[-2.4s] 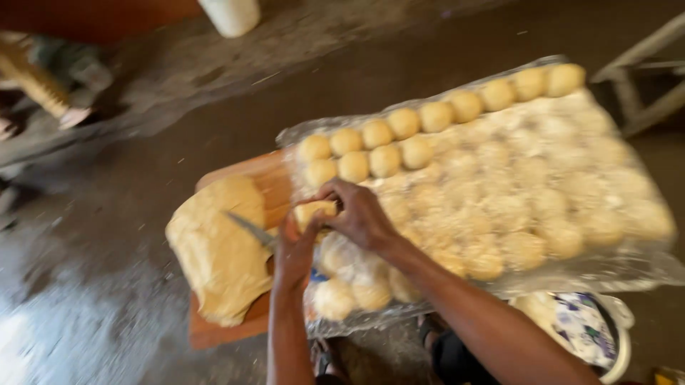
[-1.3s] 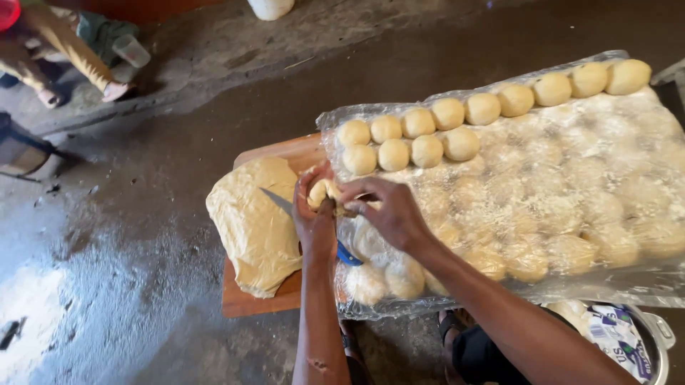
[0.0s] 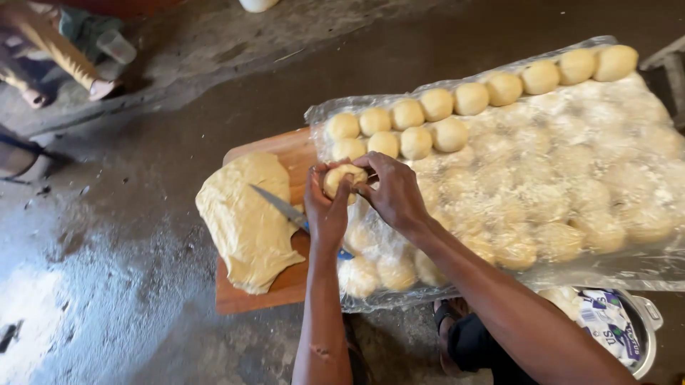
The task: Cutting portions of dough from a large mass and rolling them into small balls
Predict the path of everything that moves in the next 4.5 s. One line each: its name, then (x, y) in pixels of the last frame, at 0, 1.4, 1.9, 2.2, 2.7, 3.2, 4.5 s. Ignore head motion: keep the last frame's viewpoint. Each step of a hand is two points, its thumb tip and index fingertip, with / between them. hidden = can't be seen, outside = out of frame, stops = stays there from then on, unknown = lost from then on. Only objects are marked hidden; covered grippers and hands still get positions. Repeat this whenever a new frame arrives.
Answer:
small dough ball: (344, 181) (332, 176) (334, 179) (345, 178) (305, 182) (241, 199) (346, 172)
left hand: (349, 175)/(331, 163) (341, 184)/(332, 163) (340, 176)/(323, 162) (365, 175)/(341, 160) (321, 180)/(303, 165) (251, 195)/(230, 191) (346, 171)/(332, 155)
right hand: (350, 190)/(354, 167) (347, 185)/(349, 176) (351, 186)/(350, 176) (354, 180)/(363, 168) (327, 182)/(331, 177) (291, 261)/(290, 253) (360, 181)/(359, 163)

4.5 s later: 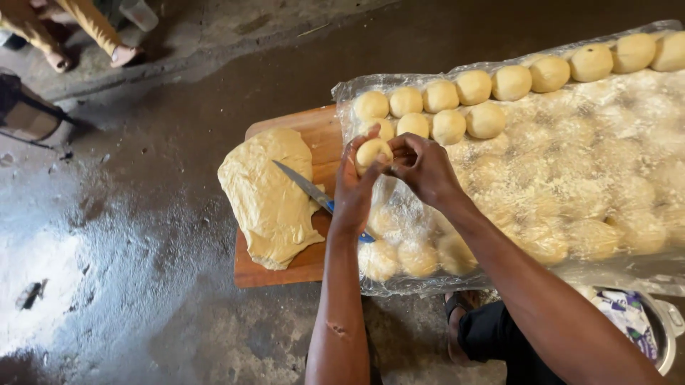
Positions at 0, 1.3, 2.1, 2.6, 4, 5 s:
blue-handled knife: (320, 198) (320, 198) (320, 198) (320, 198) (272, 241) (277, 259)
small dough ball: (374, 155) (352, 168) (452, 120) (524, 117) hidden hidden
left hand: (375, 154)/(362, 136) (318, 152)/(345, 143) (359, 142)/(379, 127) (357, 143)/(385, 133) (275, 242)/(257, 239) (278, 258)/(261, 252)
right hand: (387, 165)/(386, 147) (370, 180)/(375, 153) (440, 135)/(457, 105) (528, 121)/(554, 97) (301, 242)/(316, 239) (303, 273)/(316, 264)

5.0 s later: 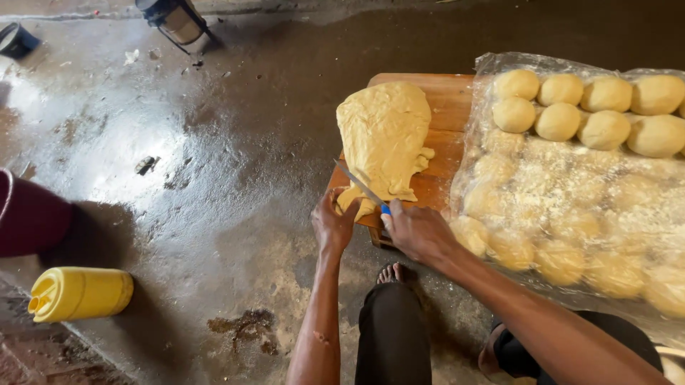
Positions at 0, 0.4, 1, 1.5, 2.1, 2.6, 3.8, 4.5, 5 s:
blue-handled knife: (374, 198) (373, 219) (450, 138) stops
small dough ball: (353, 201) (339, 215) (406, 156) (468, 141) (473, 142) (461, 132) (497, 134) (499, 126) (487, 128)
left hand: (362, 203)/(347, 192) (347, 218)/(333, 208) (404, 144)/(388, 113) (479, 149)/(474, 124) (472, 151)/(475, 121) (472, 143)/(461, 110) (507, 128)/(486, 116) (510, 128)/(489, 108) (487, 134)/(485, 111)
right hand: (386, 222)/(397, 220) (389, 247)/(394, 230) (431, 169)/(424, 152) (478, 151)/(486, 132) (466, 163)/(477, 143) (480, 149)/(489, 130) (496, 138)/(514, 124) (503, 132)/(519, 117) (490, 141)/(501, 123)

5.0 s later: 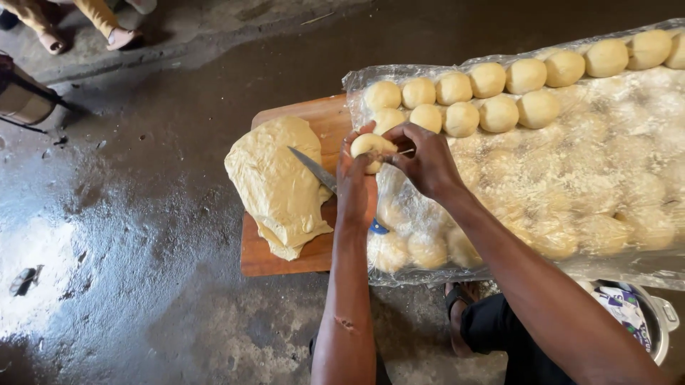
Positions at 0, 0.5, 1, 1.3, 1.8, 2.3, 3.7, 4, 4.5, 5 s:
small dough ball: (371, 149) (366, 152) (365, 151) (379, 151) (384, 147) (387, 146) (321, 155) (348, 156) (365, 158) (385, 151)
left hand: (372, 155)/(363, 134) (372, 154)/(361, 136) (370, 156)/(358, 136) (388, 155)/(371, 137) (381, 153)/(370, 135) (391, 155)/(377, 132) (315, 157)/(302, 134) (347, 159)/(345, 136) (371, 160)/(361, 140) (388, 153)/(383, 133)
right hand: (379, 159)/(382, 140) (377, 162)/(385, 134) (381, 156)/(385, 149) (387, 154)/(395, 141) (388, 155)/(397, 142) (395, 153)/(403, 136) (351, 161)/(353, 162) (374, 158)/(380, 146) (380, 158)/(387, 138) (397, 161)/(402, 141)

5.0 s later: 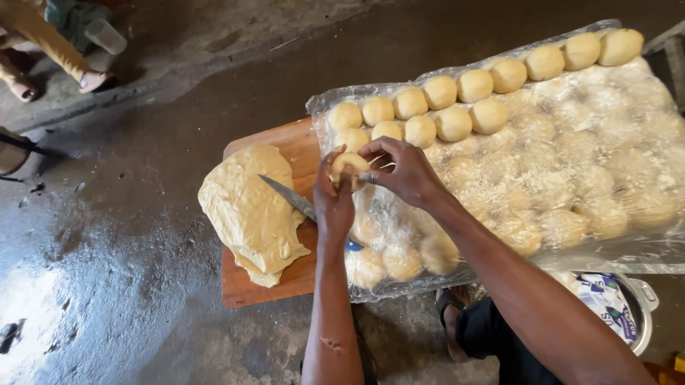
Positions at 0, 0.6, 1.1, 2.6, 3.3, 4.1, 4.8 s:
small dough ball: (349, 168) (357, 150) (333, 175) (518, 108) (521, 104) (525, 108) (525, 108)
left hand: (352, 170)/(345, 151) (331, 155)/(326, 133) (293, 167)/(319, 145) (325, 167)/(350, 157) (322, 172)/(343, 161) (309, 175)/(324, 167) (302, 251)/(259, 250)
right hand: (362, 177)/(364, 156) (363, 157)/(368, 143) (339, 192)/(337, 148) (529, 106)/(528, 94) (489, 133)/(495, 103) (469, 119)/(478, 100) (320, 232)/(324, 220)

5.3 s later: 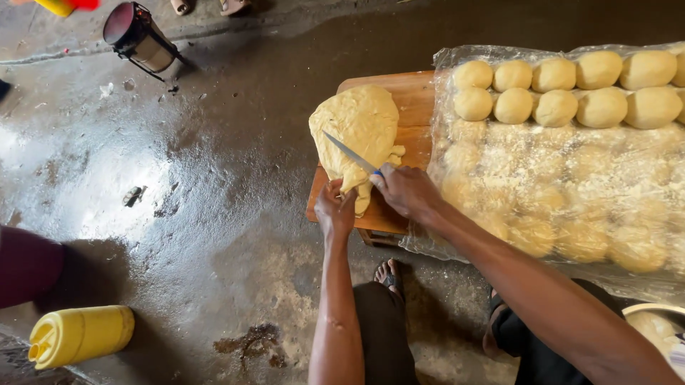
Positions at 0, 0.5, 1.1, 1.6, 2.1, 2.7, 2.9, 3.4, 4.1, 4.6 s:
blue-handled knife: (369, 168) (373, 215) (359, 187) (369, 229) (396, 166) (409, 181) stops
small piece of dough: hidden (341, 207) (337, 208) (332, 225) (329, 165) (426, 143) (429, 147) (410, 137) (421, 141) (422, 140)
left hand: (353, 190)/(341, 183) (332, 216)/(321, 196) (351, 209)/(331, 198) (334, 232)/(321, 223) (330, 170)/(303, 152) (420, 142)/(416, 121) (439, 155)/(434, 133) (410, 142)/(409, 107) (423, 138)/(416, 108) (423, 140)/(408, 118)
right hand: (378, 184)/(387, 189) (389, 242)/(401, 237) (365, 206)/(379, 204) (387, 248)/(395, 250) (401, 158)/(406, 140) (427, 149)/(431, 127) (429, 153)/(430, 137) (418, 146)/(425, 124) (428, 151)/(437, 130) (442, 150)/(442, 140)

